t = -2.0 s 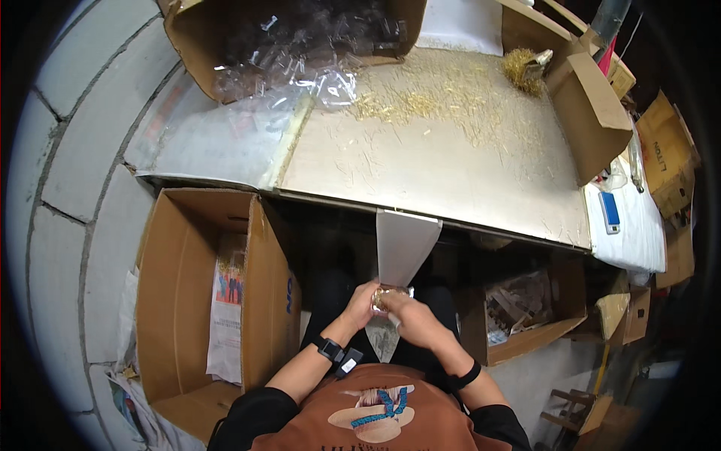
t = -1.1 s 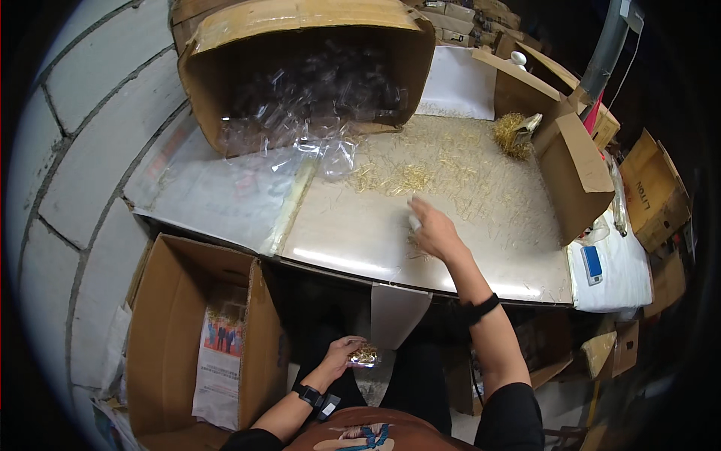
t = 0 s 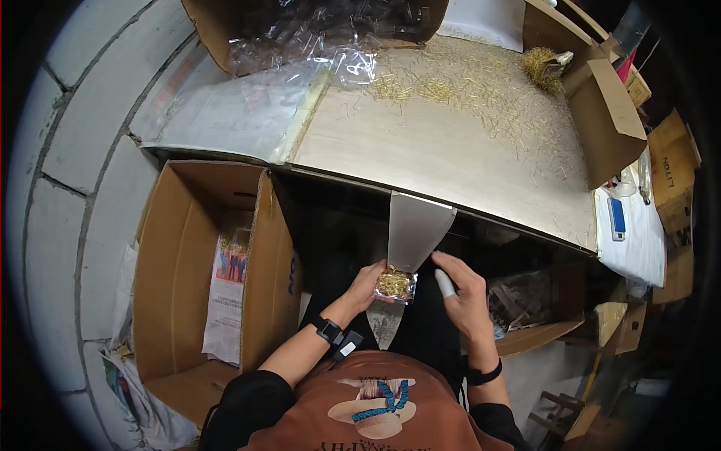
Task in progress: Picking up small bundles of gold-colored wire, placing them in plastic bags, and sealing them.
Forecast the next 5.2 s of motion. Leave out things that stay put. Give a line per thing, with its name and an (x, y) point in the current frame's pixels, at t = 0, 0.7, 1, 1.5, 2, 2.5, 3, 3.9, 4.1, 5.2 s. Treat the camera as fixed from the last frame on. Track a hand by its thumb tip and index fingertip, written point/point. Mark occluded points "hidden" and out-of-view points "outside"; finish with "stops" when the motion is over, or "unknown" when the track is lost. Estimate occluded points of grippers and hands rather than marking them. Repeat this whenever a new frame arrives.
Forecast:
small clear plastic box for gold wire: (394, 285) (389, 294) (394, 290) (395, 293) (395, 289) (392, 276) (345, 260) (349, 277) (369, 279) (396, 305)
left hand: (384, 258)/(400, 267) (385, 272)/(397, 275) (382, 266)/(396, 269) (393, 278)/(399, 274) (379, 266)/(399, 272) (377, 263)/(388, 258) (339, 253)/(340, 244) (329, 259)/(348, 264) (356, 261)/(371, 266) (393, 281)/(402, 288)
right hand: (440, 273)/(437, 257) (406, 308)/(402, 283) (407, 313)/(406, 288) (410, 310)/(410, 284) (402, 304)/(401, 278) (421, 289)/(428, 265) (565, 245)/(578, 235) (467, 173)/(480, 154) (412, 159)/(421, 134) (412, 292)/(410, 274)

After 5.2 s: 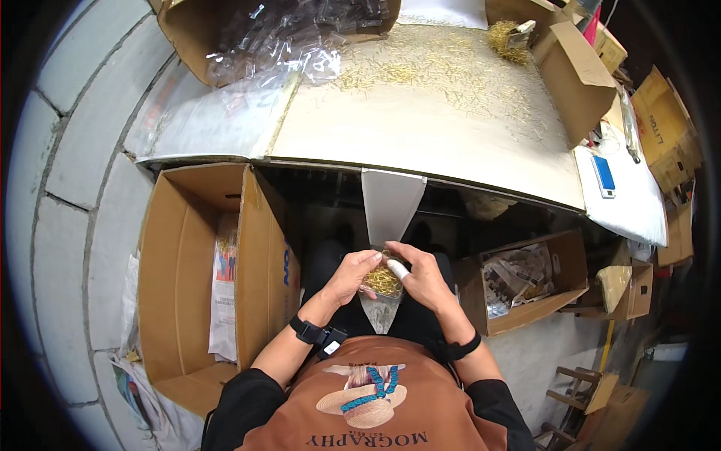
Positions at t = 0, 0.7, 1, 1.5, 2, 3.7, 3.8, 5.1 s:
small clear plastic box for gold wire: (383, 278) (381, 264) (383, 262) (389, 258) (390, 259) (361, 242) (358, 242) (258, 236)
left hand: (378, 254)/(389, 262) (370, 245)/(384, 245) (370, 255)/(387, 239) (374, 271)/(393, 239) (377, 258)/(392, 238) (349, 220)/(364, 221) (347, 220)/(362, 221) (240, 213)/(264, 211)
right hand: (396, 262)/(393, 245) (408, 277)/(398, 255) (403, 279)/(398, 250) (395, 285)/(390, 256) (391, 286)/(391, 256) (381, 243)/(389, 221) (378, 242)/(386, 220) (281, 272)/(266, 229)

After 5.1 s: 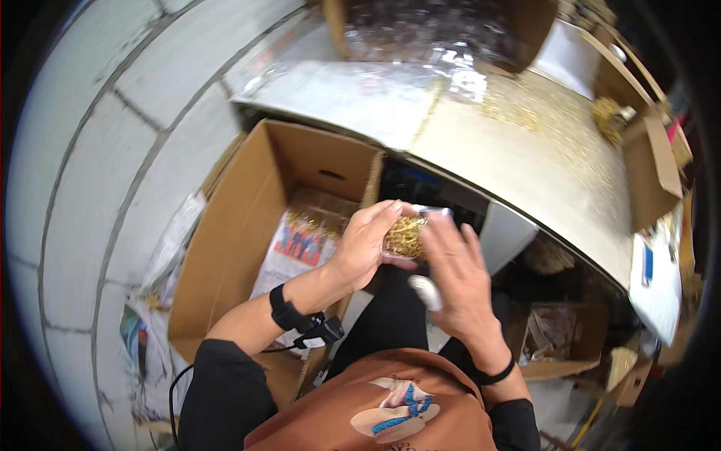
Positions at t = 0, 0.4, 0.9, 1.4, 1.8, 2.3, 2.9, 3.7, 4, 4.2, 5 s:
small clear plastic box for gold wire: (410, 235) (284, 228) (336, 255) (336, 254) (331, 254) (317, 241) hidden hidden hidden hidden hidden
small clear plastic box for gold wire: hidden hidden hidden hidden hidden hidden hidden (355, 87) (371, 85) (407, 117) (463, 284)
left hand: (389, 202)/(410, 209) (272, 223)/(283, 221) (326, 256)/(328, 253) (326, 263)/(324, 252) (333, 271)/(335, 247) (308, 232)/(306, 222) (443, 167)/(430, 137) (351, 101)/(341, 103) (363, 97)/(353, 97) (412, 120)/(411, 116) (463, 250)/(470, 262)
right hand: (418, 277)/(427, 231) (491, 279)/(489, 256) (464, 302)/(461, 284) (463, 302)/(461, 284) unknown

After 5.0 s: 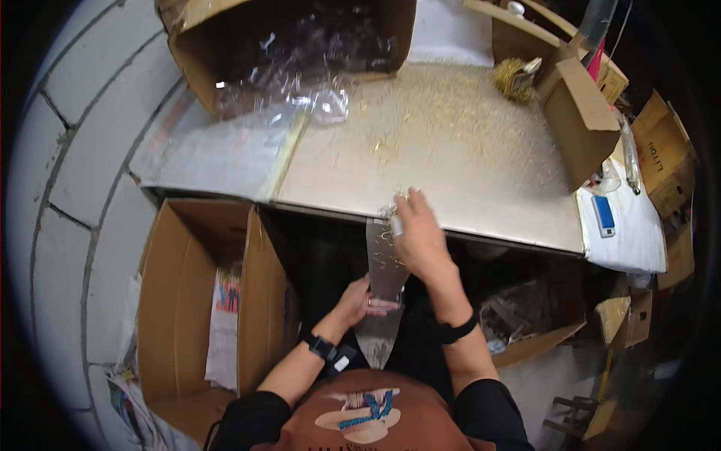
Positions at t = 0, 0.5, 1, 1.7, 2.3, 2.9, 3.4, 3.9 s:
small clear plastic box for gold wire: (383, 302) (383, 303) (372, 314) (357, 303) (360, 294) (365, 311) (381, 307) (380, 306)
left hand: (372, 271)/(387, 278) (371, 278)/(388, 287) (362, 288)/(378, 299) (355, 280)/(365, 281) (351, 276)/(365, 277) (353, 288)/(366, 298) (370, 284)/(384, 289) (370, 282)/(385, 292)
right hand: (407, 227)/(404, 199) (421, 296)/(412, 283) (396, 312)/(383, 291) (374, 320)/(362, 294) (378, 314)/(368, 289) (406, 199)/(396, 177) (426, 225)/(424, 201) (429, 298)/(422, 281)

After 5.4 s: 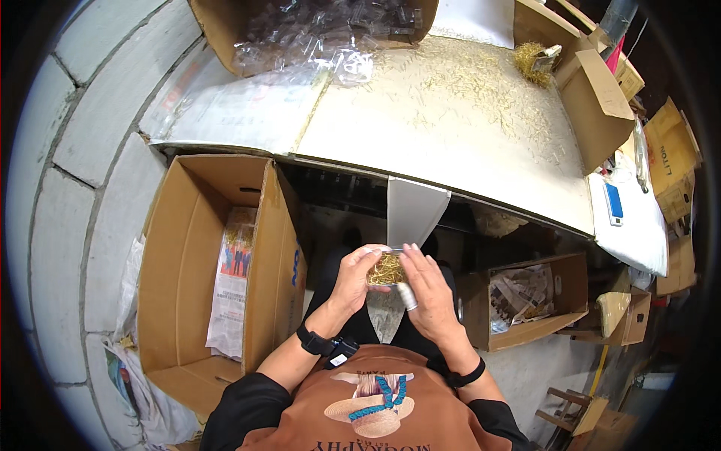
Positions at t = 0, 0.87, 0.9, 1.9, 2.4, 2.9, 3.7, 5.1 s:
small clear plastic box for gold wire: (386, 268) (397, 265) (396, 265) (384, 257) (369, 268) (392, 267) (392, 273) (206, 217)
left hand: (376, 249)/(388, 250) (396, 253)/(400, 247) (397, 254)/(400, 248) (361, 235)/(383, 240) (357, 249)/(371, 254) (380, 241)/(392, 249) (380, 248)/(396, 258) (187, 209)/(202, 205)
right hand: (403, 287)/(402, 256) (415, 255)/(415, 251) (415, 255)/(416, 252) (397, 283)/(403, 247) (413, 253)/(416, 224) (429, 179)/(433, 156) (440, 273)/(432, 256) (419, 280)/(411, 264)

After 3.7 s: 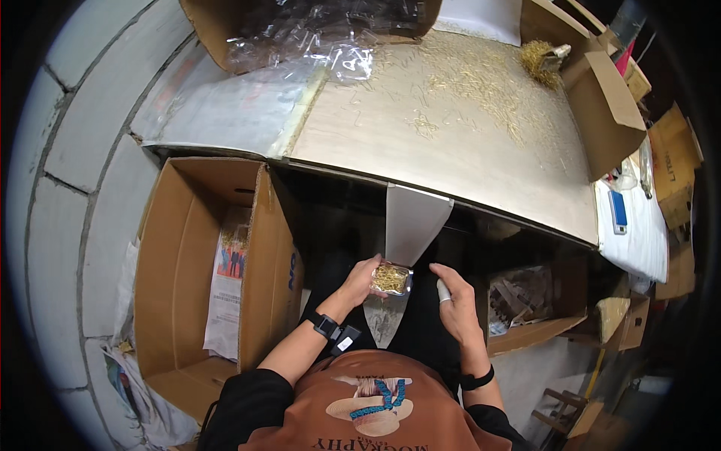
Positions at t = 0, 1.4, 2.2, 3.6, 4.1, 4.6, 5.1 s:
small clear plastic box for gold wire: (391, 280) (200, 223) (269, 264) hidden hidden hidden hidden
small clear plastic box for gold wire: hidden hidden hidden (328, 76) (364, 162) (378, 277) (396, 273)
left hand: (379, 254)/(395, 265) (180, 214)/(196, 210) (270, 262)/(268, 255) (325, 98)/(312, 83) (377, 155)/(367, 142) (371, 259)/(383, 260) (390, 242)/(407, 255)
right hand: (439, 285)/(432, 267) (418, 291)/(410, 276) (394, 306)/(390, 290) (480, 115)/(485, 106) (418, 152)/(421, 127) (421, 169)/(415, 142) (441, 268)/(434, 251)

